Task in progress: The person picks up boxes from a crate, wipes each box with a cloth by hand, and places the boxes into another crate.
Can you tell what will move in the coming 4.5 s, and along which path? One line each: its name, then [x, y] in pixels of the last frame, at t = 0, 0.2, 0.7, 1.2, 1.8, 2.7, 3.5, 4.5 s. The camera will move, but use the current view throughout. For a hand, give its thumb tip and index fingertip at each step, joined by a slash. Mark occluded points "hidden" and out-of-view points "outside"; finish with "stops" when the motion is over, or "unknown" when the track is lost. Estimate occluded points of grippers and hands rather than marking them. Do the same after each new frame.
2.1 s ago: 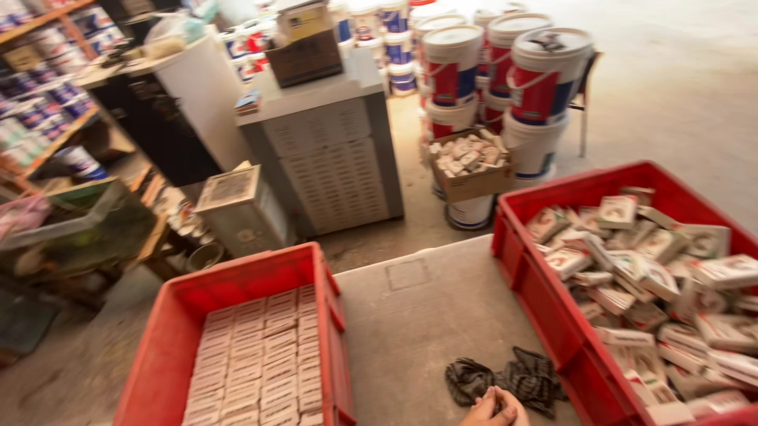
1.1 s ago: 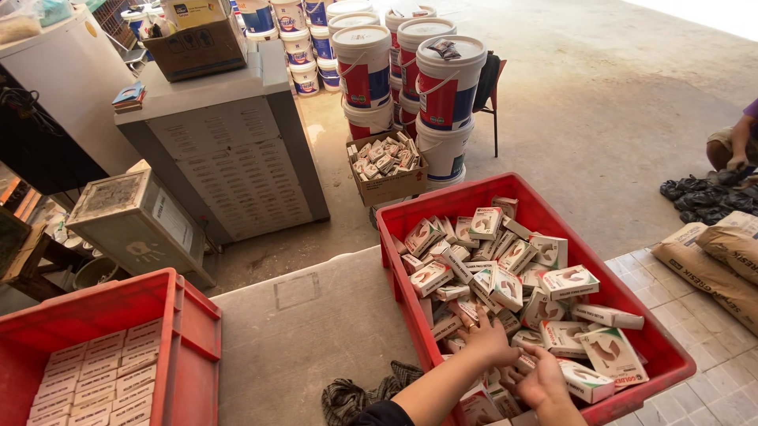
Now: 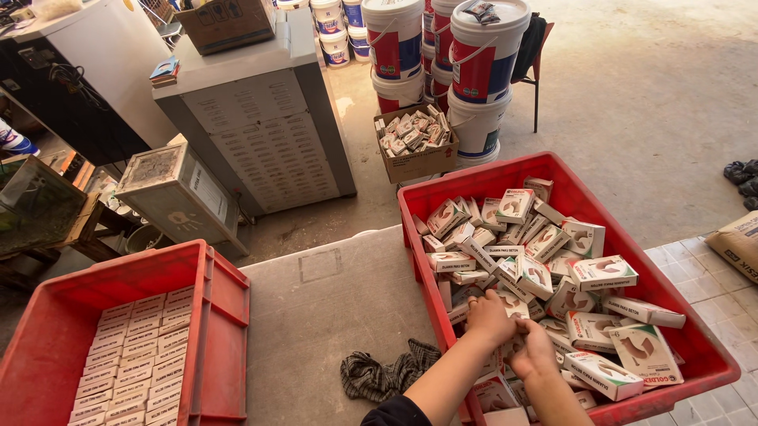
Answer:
small white carton with green and red corners: [513, 308] [527, 316] [386, 354] [314, 423] [330, 410] [336, 415] stops
dark checked cloth: [386, 372] [386, 372] [386, 372] [406, 370] [392, 394] [401, 388] stops
left hand: [518, 318]/[491, 301] [529, 333]/[505, 303] [393, 399]/[352, 332] outside/[298, 399] outside/[321, 391] outside/[330, 386] stops
right hand: [516, 321]/[515, 320] [534, 328]/[539, 325] [405, 357]/[414, 342] [350, 393]/[348, 364] outside/[331, 413] [347, 424]/[340, 399] outside/[342, 398] outside/[339, 398]

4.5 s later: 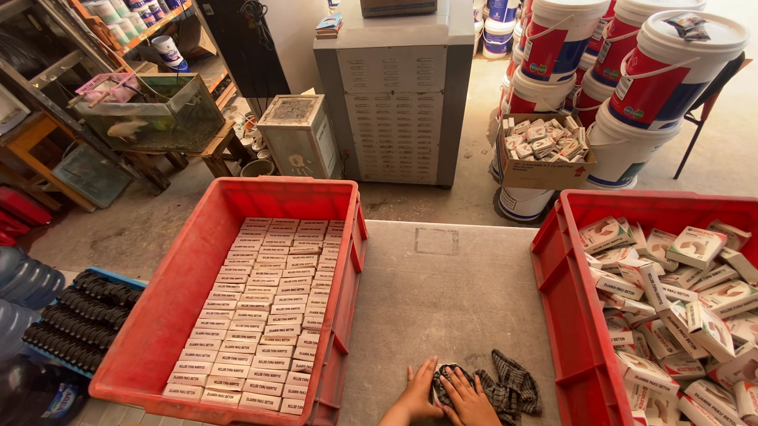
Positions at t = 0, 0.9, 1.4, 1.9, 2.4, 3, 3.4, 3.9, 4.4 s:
small white carton with green and red corners: [441, 388] [444, 369] [448, 380] [448, 378] [448, 379] [443, 373] [448, 370] stops
left hand: [448, 412]/[438, 357] [439, 408]/[435, 355] [447, 414]/[439, 354] [449, 412]/[439, 355] [449, 412]/[438, 355] [441, 403]/[437, 349] [438, 398]/[437, 347] [438, 397]/[438, 346] [444, 399]/[438, 348]

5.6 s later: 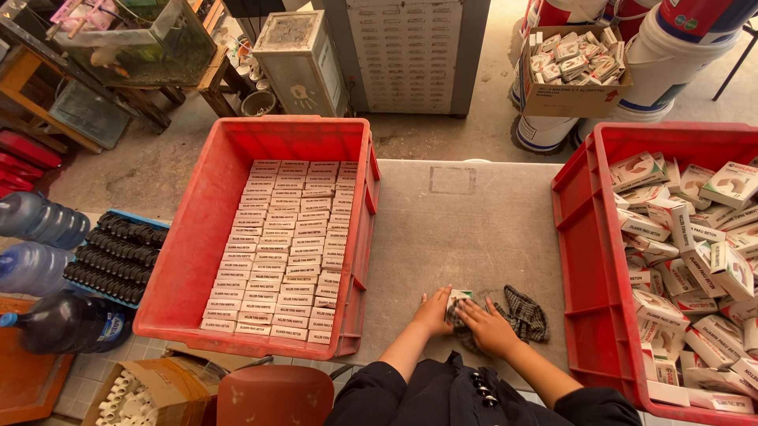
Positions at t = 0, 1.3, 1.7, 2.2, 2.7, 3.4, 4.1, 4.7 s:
left hand: [456, 330]/[452, 284] [448, 327]/[448, 281] [450, 333]/[448, 282] [449, 332]/[450, 281] [448, 334]/[449, 283] [444, 332]/[444, 279] [446, 336]/[443, 278] [438, 328]/[442, 278]
right hand: [468, 328]/[452, 308] [457, 320]/[449, 298] [467, 318]/[450, 296] [469, 323]/[450, 299] [469, 327]/[449, 303] [476, 333]/[446, 315] [470, 332]/[448, 296] [458, 341]/[442, 296]

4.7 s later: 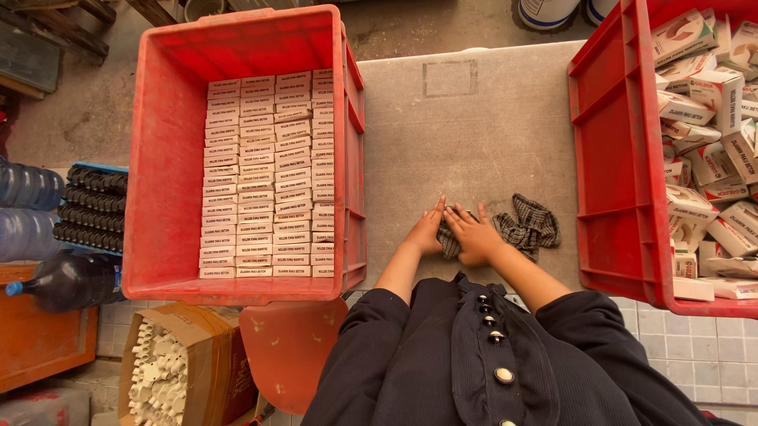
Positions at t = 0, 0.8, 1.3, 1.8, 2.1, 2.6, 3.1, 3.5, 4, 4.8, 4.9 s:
right hand: [463, 257]/[444, 213] [475, 253]/[445, 238] [465, 226]/[453, 208] [446, 244]/[442, 218] [462, 257]/[449, 241] [454, 255]/[441, 235] [457, 251]/[440, 232] [456, 242]/[438, 218] [457, 245]/[439, 219] [476, 244]/[452, 233] [470, 243]/[446, 231]

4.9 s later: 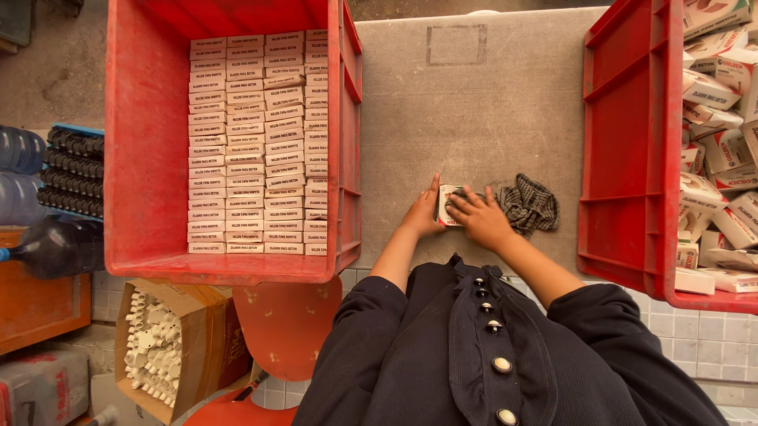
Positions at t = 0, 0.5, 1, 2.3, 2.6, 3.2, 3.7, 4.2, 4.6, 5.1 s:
small white carton with green and red corners: [452, 205] [453, 206] [455, 200] [467, 193] [464, 201] [465, 200] [465, 203] [462, 202] [452, 208] [453, 209]
left hand: [443, 231]/[435, 174] [444, 231]/[435, 174] [450, 227]/[453, 168] [461, 214]/[456, 169] [468, 224]/[457, 167] [467, 229]/[459, 165] [462, 232]/[464, 165] [464, 229]/[463, 165] [449, 234]/[465, 170] [450, 235]/[450, 185]
right hand: [468, 222]/[444, 209] [472, 224]/[444, 204] [475, 215]/[450, 205] [456, 220]/[465, 177] [468, 244]/[472, 203] [473, 233]/[465, 207] [471, 224]/[461, 200] [459, 216]/[456, 190] [491, 219]/[477, 210] [461, 230]/[454, 208]

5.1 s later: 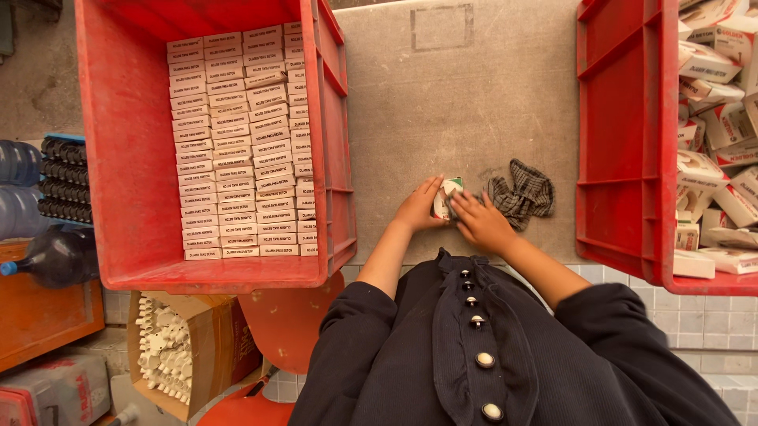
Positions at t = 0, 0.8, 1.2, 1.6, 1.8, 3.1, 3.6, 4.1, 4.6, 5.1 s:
left hand: [446, 225]/[443, 174] [444, 228]/[440, 174] [444, 228]/[439, 173] [443, 226]/[435, 170] [444, 225]/[432, 168] stops
right hand: [456, 220]/[449, 198] [457, 201]/[444, 180] [465, 206]/[441, 190] [462, 210]/[438, 197] [454, 202]/[433, 184] [471, 215]/[446, 195] [453, 216]/[440, 197] [447, 223]/[434, 208] [447, 224]/[436, 210] [439, 218]/[430, 197]

